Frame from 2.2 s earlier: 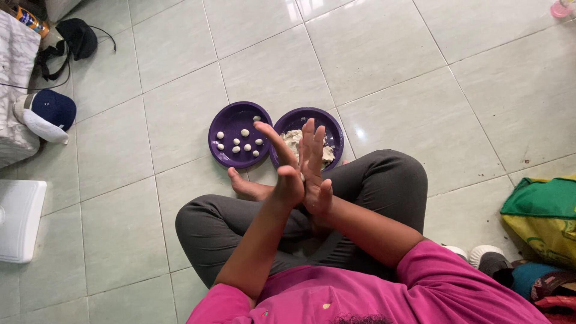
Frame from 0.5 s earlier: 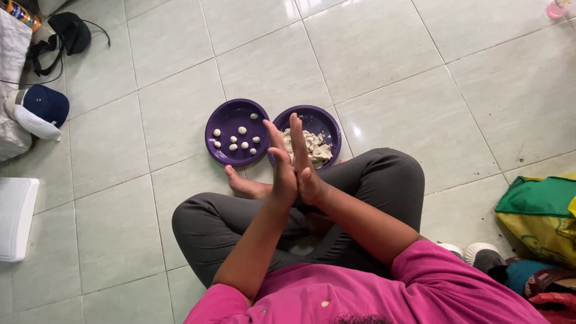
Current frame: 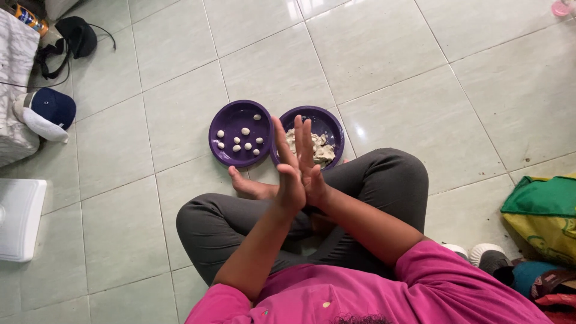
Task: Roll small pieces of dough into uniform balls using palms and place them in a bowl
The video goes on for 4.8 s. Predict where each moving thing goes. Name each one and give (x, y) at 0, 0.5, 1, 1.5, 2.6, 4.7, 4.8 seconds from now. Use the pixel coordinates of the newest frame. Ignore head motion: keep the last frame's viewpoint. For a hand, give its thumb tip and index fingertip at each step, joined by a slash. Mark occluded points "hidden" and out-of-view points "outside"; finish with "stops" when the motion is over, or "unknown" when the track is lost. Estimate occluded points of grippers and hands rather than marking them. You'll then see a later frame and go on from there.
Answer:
left hand: (291, 164)/(282, 131) (312, 183)/(304, 140) (309, 174)/(299, 138) (298, 164)/(284, 134) (341, 180)/(318, 129) (242, 163)/(266, 124) (279, 167)/(277, 127)
right hand: (315, 166)/(304, 121) (342, 137)/(326, 100) (342, 134)/(322, 100) (338, 138)/(311, 104) (331, 140)/(307, 115) (319, 158)/(297, 117) (317, 165)/(299, 119)

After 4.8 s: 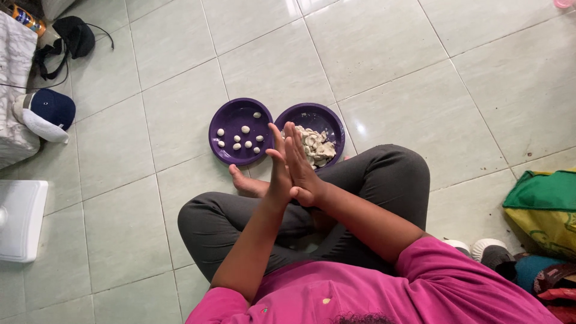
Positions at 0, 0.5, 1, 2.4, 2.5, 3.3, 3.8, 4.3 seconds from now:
left hand: (279, 166)/(276, 125) (281, 155)/(290, 133) (292, 158)/(294, 133) (307, 164)/(297, 132) (308, 163)/(298, 132) (301, 156)/(292, 132) (301, 155)/(293, 133) (260, 169)/(269, 132)
right hand: (316, 163)/(298, 116) (305, 171)/(299, 114) (318, 180)/(308, 121) (322, 155)/(313, 102) (329, 150)/(315, 101) (326, 156)/(305, 108) (324, 158)/(304, 109) (316, 159)/(296, 116)

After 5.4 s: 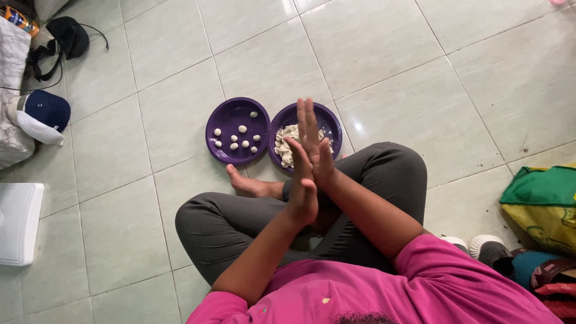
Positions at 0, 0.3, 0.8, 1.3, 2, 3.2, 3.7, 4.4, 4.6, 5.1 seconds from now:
left hand: (308, 186)/(294, 139) (292, 161)/(289, 132) (288, 156)/(288, 134) (234, 165)/(255, 122) (315, 160)/(284, 128) (301, 176)/(284, 139) (323, 153)/(278, 124) (302, 182)/(287, 135) (296, 177)/(269, 123) (268, 136)/(258, 121)
right hand: (328, 141)/(307, 98) (305, 176)/(287, 123) (317, 161)/(302, 110) (311, 166)/(295, 120) (316, 158)/(301, 111) (315, 162)/(312, 106) (328, 148)/(303, 113) (336, 139)/(315, 104) (325, 146)/(307, 114) (316, 158)/(300, 123)

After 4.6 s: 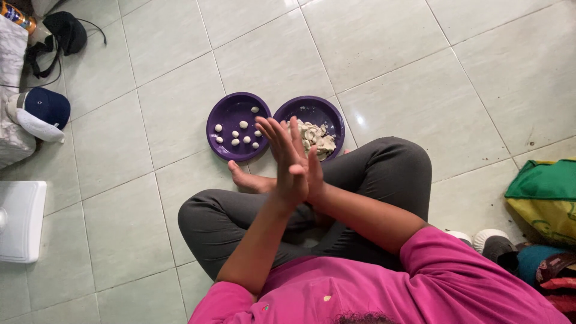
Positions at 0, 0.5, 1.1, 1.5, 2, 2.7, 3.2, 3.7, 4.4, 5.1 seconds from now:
small white dough ball: hidden (291, 158) (306, 166) hidden hidden hidden hidden hidden hidden hidden
left hand: (297, 174)/(269, 119) (268, 131)/(258, 116) (295, 148)/(286, 128) (307, 144)/(279, 118) (311, 163)/(293, 120) (305, 151)/(276, 101) (295, 150)/(271, 104) (297, 161)/(279, 121) (308, 166)/(278, 120) (295, 136)/(268, 98)
right hand: (327, 142)/(308, 110) (317, 155)/(301, 118) (327, 138)/(315, 101) (318, 143)/(302, 110) (334, 127)/(316, 98) (314, 134)/(290, 111) (324, 136)/(300, 112) (332, 137)/(313, 99) (328, 132)/(309, 102) (318, 136)/(301, 111)

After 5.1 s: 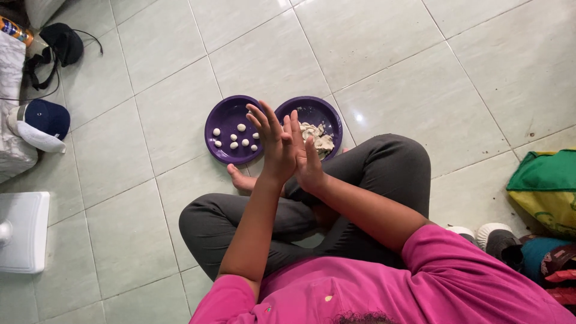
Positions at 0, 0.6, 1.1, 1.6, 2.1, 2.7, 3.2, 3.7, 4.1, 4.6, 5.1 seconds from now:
small white dough ball: hidden hidden hidden hidden hidden hidden (226, 179) (211, 127) (215, 125) (217, 136) (220, 147)
left hand: (288, 138)/(261, 101) (303, 172)/(282, 135) (332, 202)/(307, 139) (302, 148)/(269, 102) (290, 154)/(268, 118) (277, 153)/(282, 136) (237, 157)/(255, 157) (219, 119)/(229, 123) (225, 122)/(230, 123) (250, 123)/(247, 120) (281, 149)/(277, 123)
right hand: (312, 137)/(294, 113) (324, 131)/(306, 100) (316, 126)/(301, 102) (313, 138)/(295, 109) (319, 141)/(298, 105) (293, 162)/(289, 115) (232, 165)/(231, 135) (228, 137)/(232, 125) (238, 136)/(239, 127) (258, 141)/(258, 120) (289, 135)/(290, 105)

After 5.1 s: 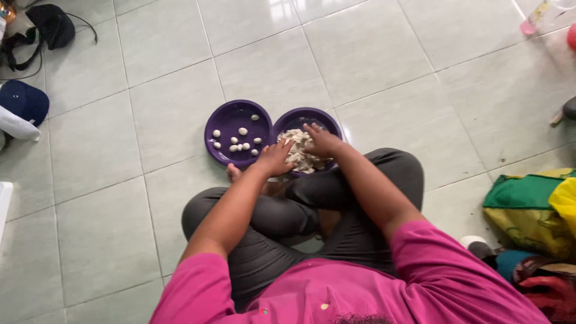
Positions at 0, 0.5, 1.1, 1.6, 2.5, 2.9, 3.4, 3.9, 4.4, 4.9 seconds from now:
left hand: (297, 163)/(293, 139) (304, 174)/(292, 149) (306, 171)/(293, 151) (306, 172)/(292, 152) (293, 147)/(290, 151) (302, 150)/(293, 150) (300, 151)/(295, 154) (298, 150)/(290, 152) (293, 151)/(295, 156) (307, 162)/(298, 154)
right hand: (303, 151)/(304, 123) (305, 162)/(303, 140) (306, 157)/(309, 145) (306, 157)/(309, 148) (303, 163)/(303, 145) (303, 164)/(301, 151) (308, 149)/(307, 138) (305, 148)/(306, 133) (309, 147)/(301, 141) (305, 158)/(298, 143)

